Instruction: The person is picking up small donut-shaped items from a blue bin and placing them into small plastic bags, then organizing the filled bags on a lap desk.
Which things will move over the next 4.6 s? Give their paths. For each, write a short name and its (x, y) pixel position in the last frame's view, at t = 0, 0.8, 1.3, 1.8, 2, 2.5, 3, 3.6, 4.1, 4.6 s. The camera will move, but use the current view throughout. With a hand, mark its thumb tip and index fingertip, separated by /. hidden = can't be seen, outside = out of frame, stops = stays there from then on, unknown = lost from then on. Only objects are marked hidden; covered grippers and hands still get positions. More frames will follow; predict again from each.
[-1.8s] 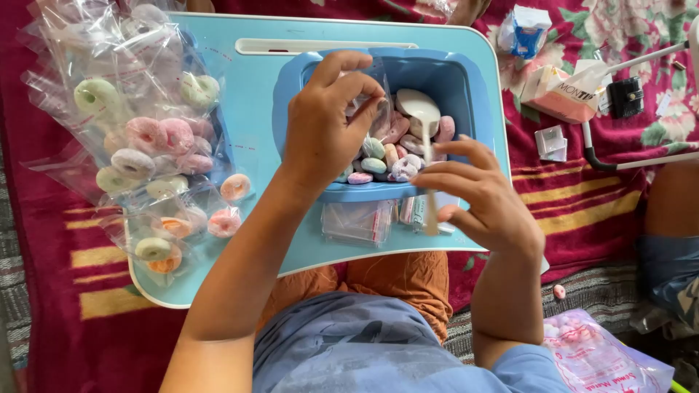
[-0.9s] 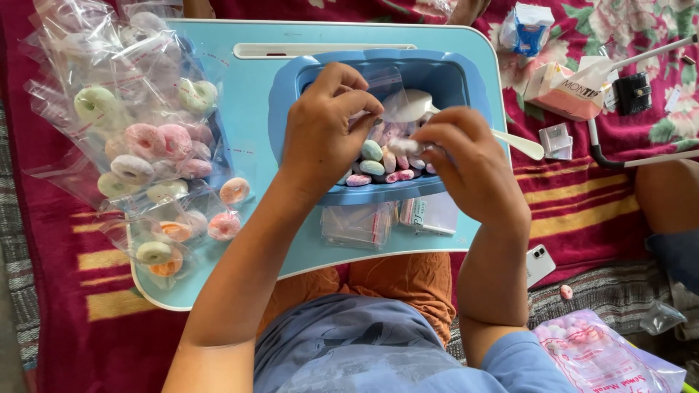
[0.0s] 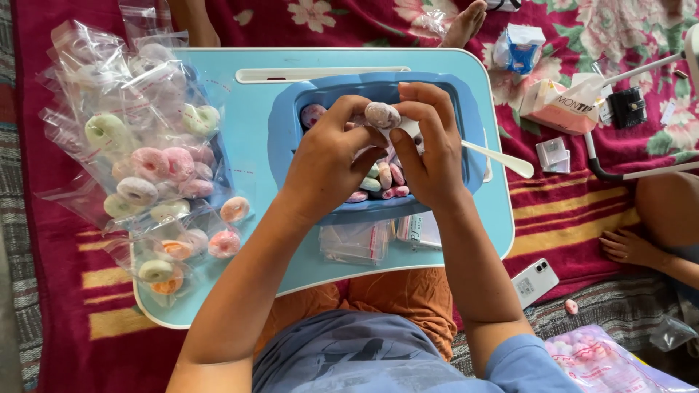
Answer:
small clear plastic bag: (382, 129) (351, 98) (344, 99) (350, 104) (368, 110) (380, 98) (382, 103) (370, 120) (311, 95) (246, 49)
mottled purple donut candy: (381, 115) (361, 114) (353, 113) (358, 119) (369, 125) (374, 116) (371, 122) (364, 133) (322, 109) (246, 72)
left hand: (385, 144)/(384, 145) (353, 110)/(353, 109) (346, 105)/(346, 103) (349, 109)/(352, 107) (360, 119)/(366, 115) (372, 123)/(370, 96) (385, 140)/(374, 86) (379, 129)/(379, 109) (329, 91)/(325, 84) (242, 44)/(236, 48)
right hand: (396, 123)/(394, 110) (380, 119)/(384, 112) (361, 167)/(378, 162) (370, 129)/(398, 74) (365, 139)/(384, 76) (378, 127)/(406, 70) (385, 127)/(420, 65) (376, 124)/(421, 64) (383, 117)/(395, 72) (362, 135)/(357, 113)

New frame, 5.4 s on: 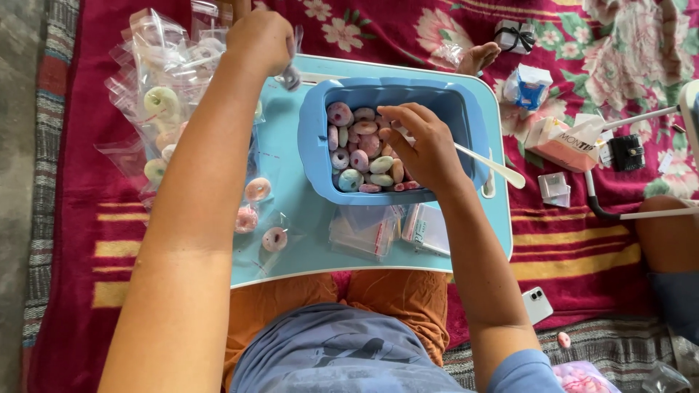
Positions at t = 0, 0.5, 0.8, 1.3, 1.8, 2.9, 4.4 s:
small clear plastic bag: (292, 60) (285, 68) (280, 74) stops
left hand: (278, 60)/(293, 59) (329, 64)/(332, 40) (366, 156)/(380, 138) (371, 141)/(382, 124) (401, 244)/(405, 238) (368, 226)/(374, 205) (369, 227)/(366, 225)
right hand: (382, 129)/(380, 110) (413, 112)/(407, 101) (488, 333)/(469, 340) (445, 256)/(425, 245) (365, 234)/(368, 219) (375, 212)/(369, 210) (381, 228)/(373, 223)

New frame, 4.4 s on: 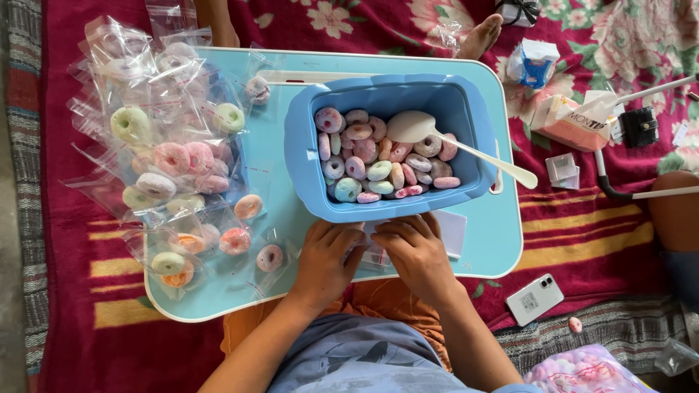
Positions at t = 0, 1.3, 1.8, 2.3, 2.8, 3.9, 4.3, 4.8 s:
small clear plastic bag: hidden (374, 245) (371, 247) (374, 244) (371, 253) (373, 280) (379, 276) (370, 263)
left hand: (368, 240)/(365, 240) (361, 242)/(374, 246) (363, 243)/(376, 239) (356, 255)/(371, 250) (374, 271)/(367, 233) (362, 312)/(375, 268) (371, 271)/(380, 279) (376, 269)/(374, 269)
right hand: (381, 240)/(372, 236) (393, 228)/(379, 225) (366, 251)/(371, 224) (387, 235)/(382, 232) (385, 240)/(388, 223) (389, 264)/(380, 274) (399, 266)/(379, 283) (377, 273)/(373, 267)

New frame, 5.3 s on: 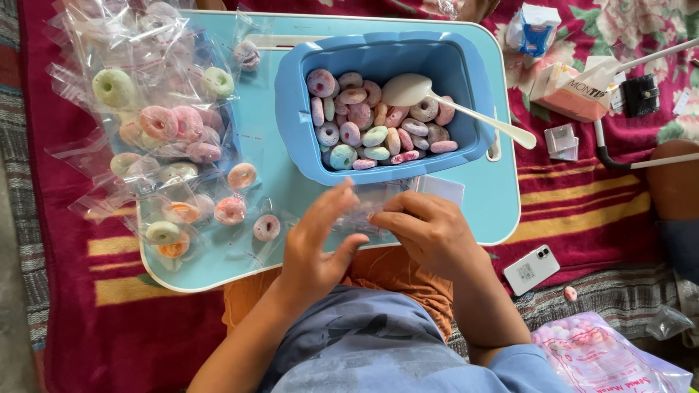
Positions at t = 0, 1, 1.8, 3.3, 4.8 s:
small clear plastic bag: (366, 216) outside (386, 81) (373, 79) (265, 92)
peach-pink donut candy: hidden hidden (391, 63) (375, 96) (270, 90)
left hand: (367, 229)/(354, 191) (343, 8)/(341, 21) (370, 77)/(367, 80) (376, 77)/(375, 15) (222, 53)/(229, 38)
right hand: (386, 213)/(373, 223) (358, 101)/(353, 100) (388, 57)/(400, 26) (389, 80)/(386, 81) (526, 104)/(535, 110)

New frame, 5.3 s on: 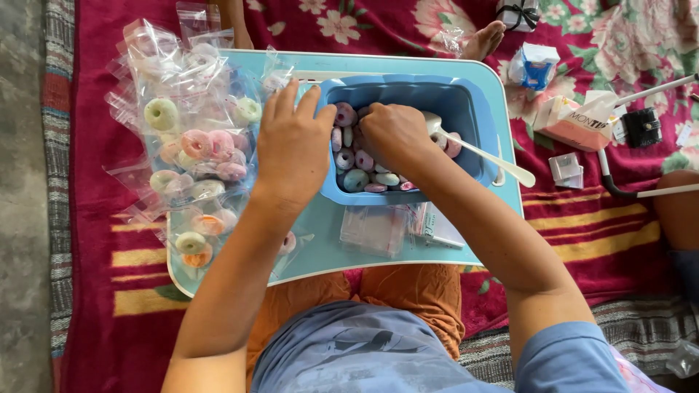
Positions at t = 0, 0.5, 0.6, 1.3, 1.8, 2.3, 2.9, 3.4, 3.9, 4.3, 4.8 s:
pink donut candy: hidden (396, 194) (437, 328) hidden hidden hidden hidden hidden hidden hidden hidden
small clear plastic bag: hidden hidden hidden hidden (390, 228) (382, 234) (334, 223) (368, 232) (378, 236) (382, 239) (392, 275)
left hand: (325, 127)/(329, 110) (312, 131)/(332, 110) (309, 132)/(328, 108) (402, 239)/(410, 231) (386, 235)/(390, 220) (361, 229)/(384, 215) (313, 222)/(330, 202) (359, 237)/(368, 215) (376, 239)/(377, 243) (372, 242)/(373, 240) (392, 287)/(405, 270)
right hand: (366, 133)/(374, 138) (406, 183)/(410, 184) (423, 301)/(444, 290) (428, 190)/(434, 167) (432, 186)/(434, 167) (393, 243)/(404, 199) (407, 224)/(424, 211) (404, 236)/(429, 197) (384, 255)/(392, 224) (384, 255)/(390, 230) (391, 272)/(395, 292)

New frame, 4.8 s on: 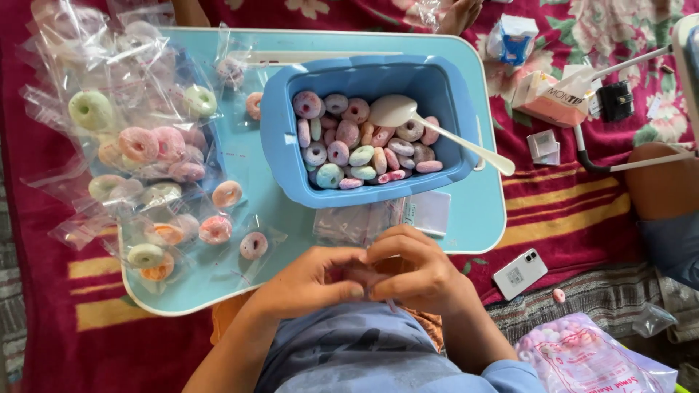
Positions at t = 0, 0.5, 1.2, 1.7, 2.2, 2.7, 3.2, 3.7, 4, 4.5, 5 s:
small clear plastic bag: (369, 278) (361, 248) (356, 232) (357, 225) (358, 217) (354, 97) (367, 109) (362, 108) (363, 92) (321, 45) (255, 102)
pale green donut candy: (362, 155) (362, 155) (362, 155) (362, 155) (362, 155) (360, 157) (372, 92) (363, 92) (359, 100) (327, 63) (258, 114)
left hand: (370, 290)/(384, 270) (348, 247)/(354, 250) (351, 249)/(355, 241) (386, 302)/(396, 304) (347, 218)/(350, 229) (337, 93)/(338, 100) (353, 111)/(353, 112) (353, 112)/(346, 112) (354, 113)/(346, 114) (317, 63)/(308, 64) (257, 98)/(252, 89)
right hand: (367, 278)/(373, 297) (386, 277)/(374, 256) (365, 259)/(364, 246) (356, 274)/(365, 270) (378, 222)/(361, 217) (373, 160)/(356, 152) (386, 97)/(381, 79) (378, 97)/(379, 69) (393, 94)/(368, 92) (422, 128)/(396, 106) (390, 147)/(386, 130)

